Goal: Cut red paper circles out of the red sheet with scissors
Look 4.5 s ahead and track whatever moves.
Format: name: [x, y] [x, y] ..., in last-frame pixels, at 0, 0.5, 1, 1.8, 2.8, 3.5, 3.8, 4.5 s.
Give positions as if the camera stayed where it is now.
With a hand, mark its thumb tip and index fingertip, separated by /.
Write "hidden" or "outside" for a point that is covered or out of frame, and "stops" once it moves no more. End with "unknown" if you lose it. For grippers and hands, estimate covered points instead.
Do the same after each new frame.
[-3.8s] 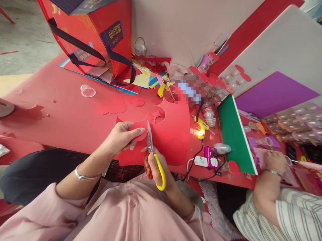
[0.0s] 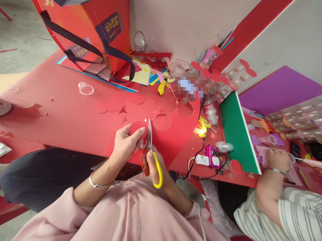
red paper sheet with round holes: [160, 132] [160, 132] [162, 131] [162, 132] [161, 136] [158, 137] stops

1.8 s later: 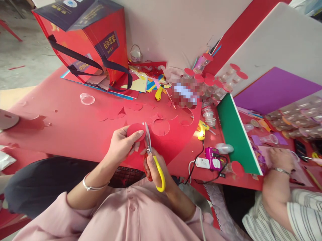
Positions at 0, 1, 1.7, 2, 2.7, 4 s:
red paper sheet with round holes: [158, 136] [158, 141] [155, 141] stops

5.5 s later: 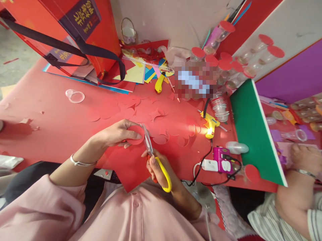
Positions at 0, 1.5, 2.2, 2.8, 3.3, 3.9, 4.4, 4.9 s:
yellow-handled scissors: [153, 157] [153, 157] [174, 169] outside [177, 237] [178, 240] outside outside
red paper sheet with round holes: [151, 142] [150, 141] [149, 149] [140, 138] stops
red paper circle: [134, 135] [131, 133] [132, 164] outside outside outside outside outside
left hand: [143, 138]/[144, 138] [137, 138]/[144, 136] [147, 169]/[136, 165] outside outside outside outside outside
right hand: [150, 156]/[142, 159] [145, 156]/[143, 160] [151, 174]/[158, 156] outside/[165, 221] [172, 234]/[181, 222] [175, 235]/[182, 225] [174, 240]/[179, 228] [174, 240]/[179, 226]

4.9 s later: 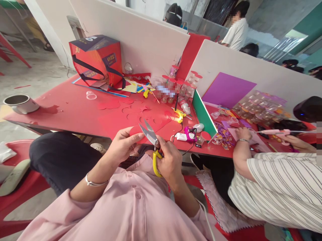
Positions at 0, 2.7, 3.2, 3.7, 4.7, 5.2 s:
yellow-handled scissors: [156, 147] hidden hidden [153, 126] [159, 122] [158, 122]
red paper circle: [138, 134] hidden [143, 121] [138, 121] [144, 124] [143, 121]
left hand: [147, 133]/[140, 138] [143, 123]/[140, 122] [145, 118]/[141, 120] [140, 115]/[134, 122] [132, 114]/[138, 124] [143, 123]/[141, 127]

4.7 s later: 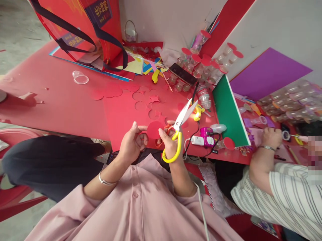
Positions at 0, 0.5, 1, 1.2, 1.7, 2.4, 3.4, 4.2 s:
yellow-handled scissors: [177, 131] [175, 130] [174, 129] [173, 129] [172, 128] [172, 125] [169, 127] [159, 149]
red paper circle: [155, 131] [156, 130] [153, 131] [152, 134] [151, 134] [152, 131] [150, 132] [144, 135]
left hand: [139, 120]/[148, 130] [156, 136]/[151, 135] [149, 127]/[145, 133] [150, 129]/[148, 132] [151, 135]/[153, 124] [150, 134]/[151, 125] [150, 125]/[148, 129] [147, 127]/[146, 130]

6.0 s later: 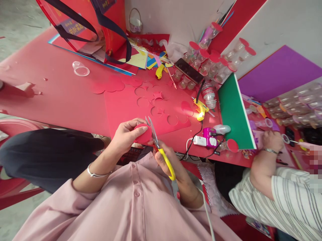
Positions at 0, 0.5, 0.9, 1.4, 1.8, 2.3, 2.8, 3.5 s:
yellow-handled scissors: [159, 148] [160, 148] [164, 145] [171, 135] [177, 128] [163, 143] [162, 146] [161, 147]
red paper circle: [143, 134] [144, 134] [145, 134] [152, 135] [153, 129] [142, 130] [144, 134] [144, 136]
left hand: [149, 127]/[147, 128] [150, 127]/[148, 128] [150, 127]/[149, 128] [156, 133]/[155, 125] [152, 130]/[147, 123] [145, 126]/[140, 131] [147, 130]/[142, 133] [146, 133]/[140, 137]
right hand: [155, 154]/[149, 147] [156, 152]/[149, 147] [152, 148]/[153, 143] unknown

